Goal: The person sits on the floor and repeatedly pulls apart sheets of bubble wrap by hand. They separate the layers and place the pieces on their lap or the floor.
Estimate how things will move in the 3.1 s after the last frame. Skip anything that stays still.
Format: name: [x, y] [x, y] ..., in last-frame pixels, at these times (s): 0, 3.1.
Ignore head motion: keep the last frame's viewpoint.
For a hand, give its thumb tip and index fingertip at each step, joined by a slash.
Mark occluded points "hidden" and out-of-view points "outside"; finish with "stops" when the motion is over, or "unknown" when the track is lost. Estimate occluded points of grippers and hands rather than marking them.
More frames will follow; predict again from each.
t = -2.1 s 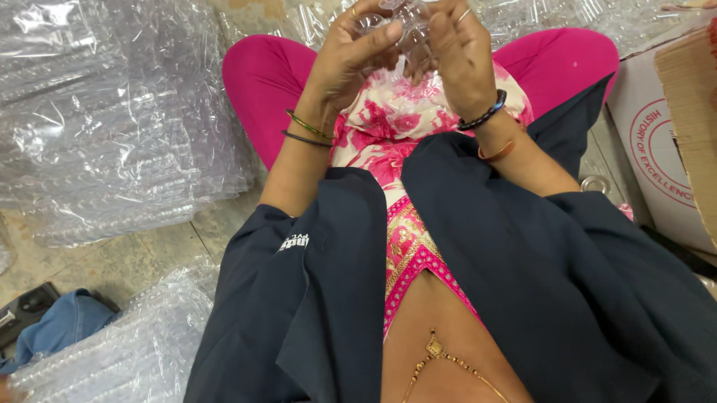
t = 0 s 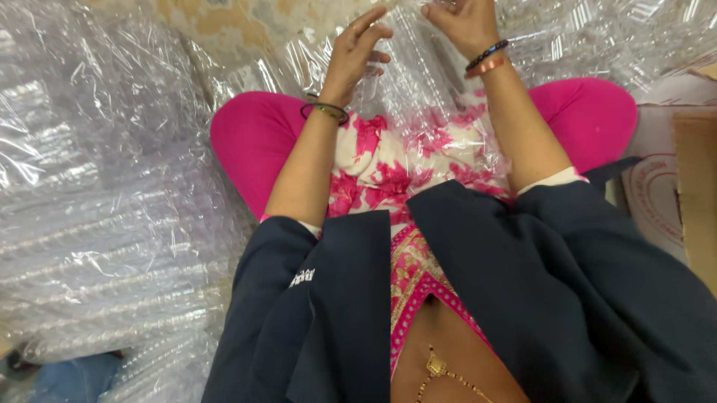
stack of clear plastic cups: [375, 39] [319, 23]
left hand: [377, 24]/[382, 11] outside
right hand: [420, 4]/outside outside

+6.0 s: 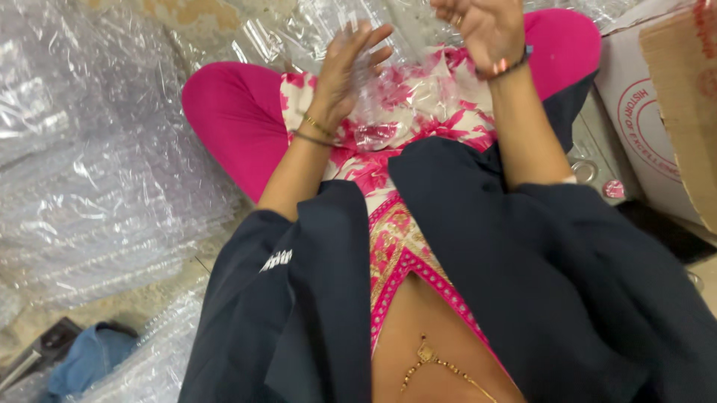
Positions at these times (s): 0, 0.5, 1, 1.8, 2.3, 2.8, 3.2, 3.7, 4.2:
stack of clear plastic cups: [364, 62] [350, 45] [350, 48] [370, 49] [321, 31] [331, 40] [331, 38] [326, 37] [361, 48]
left hand: [363, 31]/[366, 23] [365, 42]/[354, 12] [358, 48]/[351, 15] [376, 61]/[351, 4] [346, 41]/outside [352, 34]/[343, 24] [353, 34]/[329, 3] [354, 40]/outside [374, 72]/[341, 18]
right hand: outside [418, 51]/[401, 31] [432, 47]/[405, 42] [421, 39]/outside [419, 34]/outside [418, 27]/[388, 43] [376, 60]/[402, 26] [406, 28]/outside outside/[442, 0]

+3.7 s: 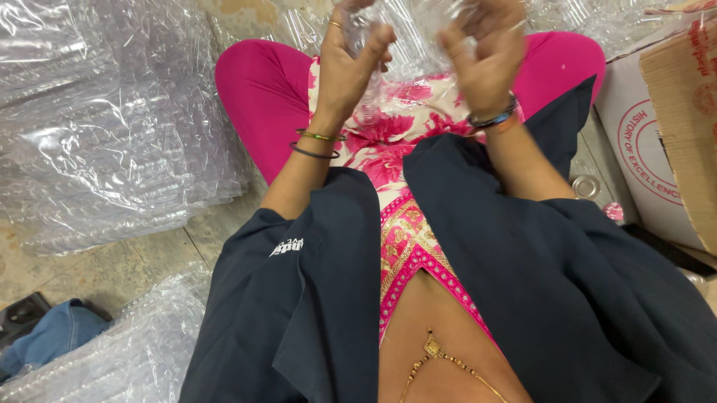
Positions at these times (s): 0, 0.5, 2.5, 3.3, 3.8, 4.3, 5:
stack of clear plastic cups: [364, 28] [395, 42] [356, 15] [362, 29] [376, 24] [381, 24] [365, 22]
left hand: [390, 33]/outside [402, 69]/[381, 11] [379, 25]/[361, 5] [392, 40]/outside [399, 54]/outside [400, 63]/[381, 23] [399, 26]/outside
right hand: [442, 24]/outside outside/[476, 7] unknown

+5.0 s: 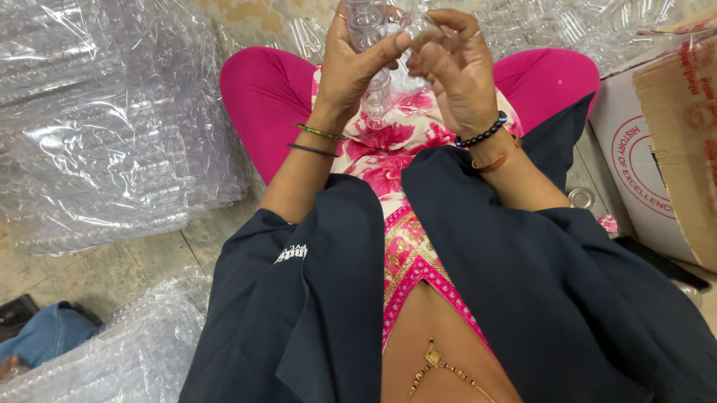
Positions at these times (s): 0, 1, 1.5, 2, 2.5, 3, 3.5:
stack of clear plastic cups: [370, 34] [420, 61] [366, 29] outside [511, 56] [476, 111] [528, 99]
clear plastic bag of stacked cups: [398, 73] [398, 73] [398, 73] [398, 73] [398, 53] [404, 45] [471, 88]
left hand: [403, 38]/[385, 6] [404, 99]/[390, 52] outside [432, 68]/[400, 30] [423, 48]/[426, 63] [465, 41]/[472, 47] [577, 152]/[593, 140]

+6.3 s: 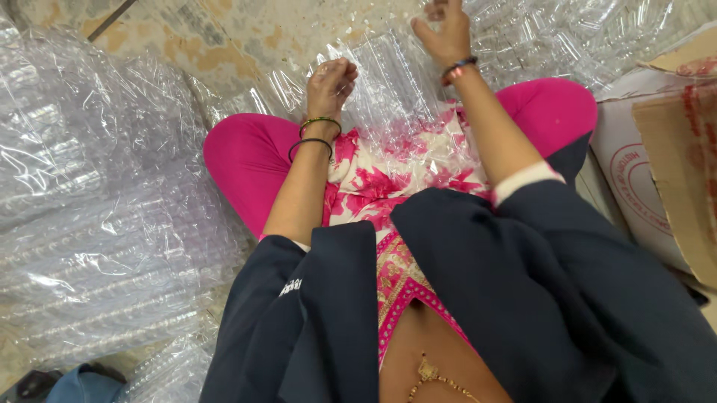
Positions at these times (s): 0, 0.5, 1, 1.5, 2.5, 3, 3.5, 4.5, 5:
short stack of clear plastic cups: [334, 76] [403, 55] [416, 48] [429, 62] [426, 109] [332, 79] [358, 93] [415, 92] [392, 108]
left hand: [346, 54]/[350, 50] [412, 48]/[418, 30] [418, 38]/[417, 29] [425, 40]/[431, 36] [422, 133]/[434, 82] [309, 51]/[322, 38] [360, 72]/[366, 64] [429, 103]/[424, 78] [400, 101]/[406, 83]
right hand: [407, 12]/outside [418, 71]/[426, 37] [431, 68]/[453, 30] [439, 80]/[462, 58] [417, 115]/[435, 78] [461, 11]/outside [461, 7]/outside [476, 79]/[450, 79] [450, 95]/[423, 107]

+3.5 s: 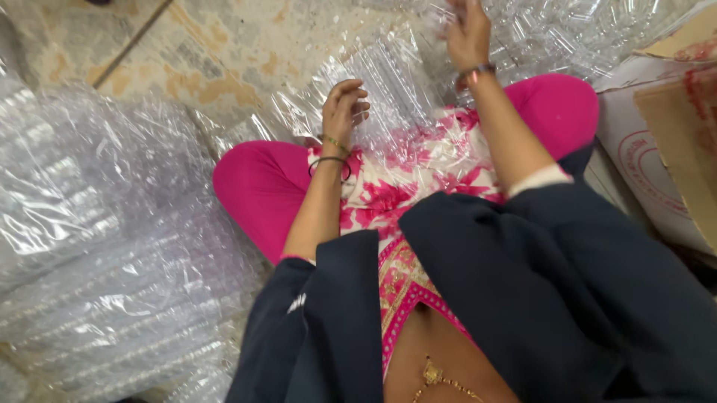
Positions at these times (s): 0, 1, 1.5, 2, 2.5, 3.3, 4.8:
short stack of clear plastic cups: [356, 106] [414, 102] [393, 120] [424, 117] [381, 109] [395, 129] [354, 88]
left hand: [356, 86]/[360, 77] [429, 111]/[421, 87] [400, 112]/[404, 94] [413, 135]/[408, 73] [389, 99]/[377, 86] [408, 114]/[407, 105] [356, 71]/[357, 57]
right hand: [449, 11]/outside [474, 82]/[447, 85] [449, 100]/[423, 115] [452, 115]/[459, 84] [446, 101]/[471, 68] [456, 88]/[424, 88] [383, 29]/[397, 3]

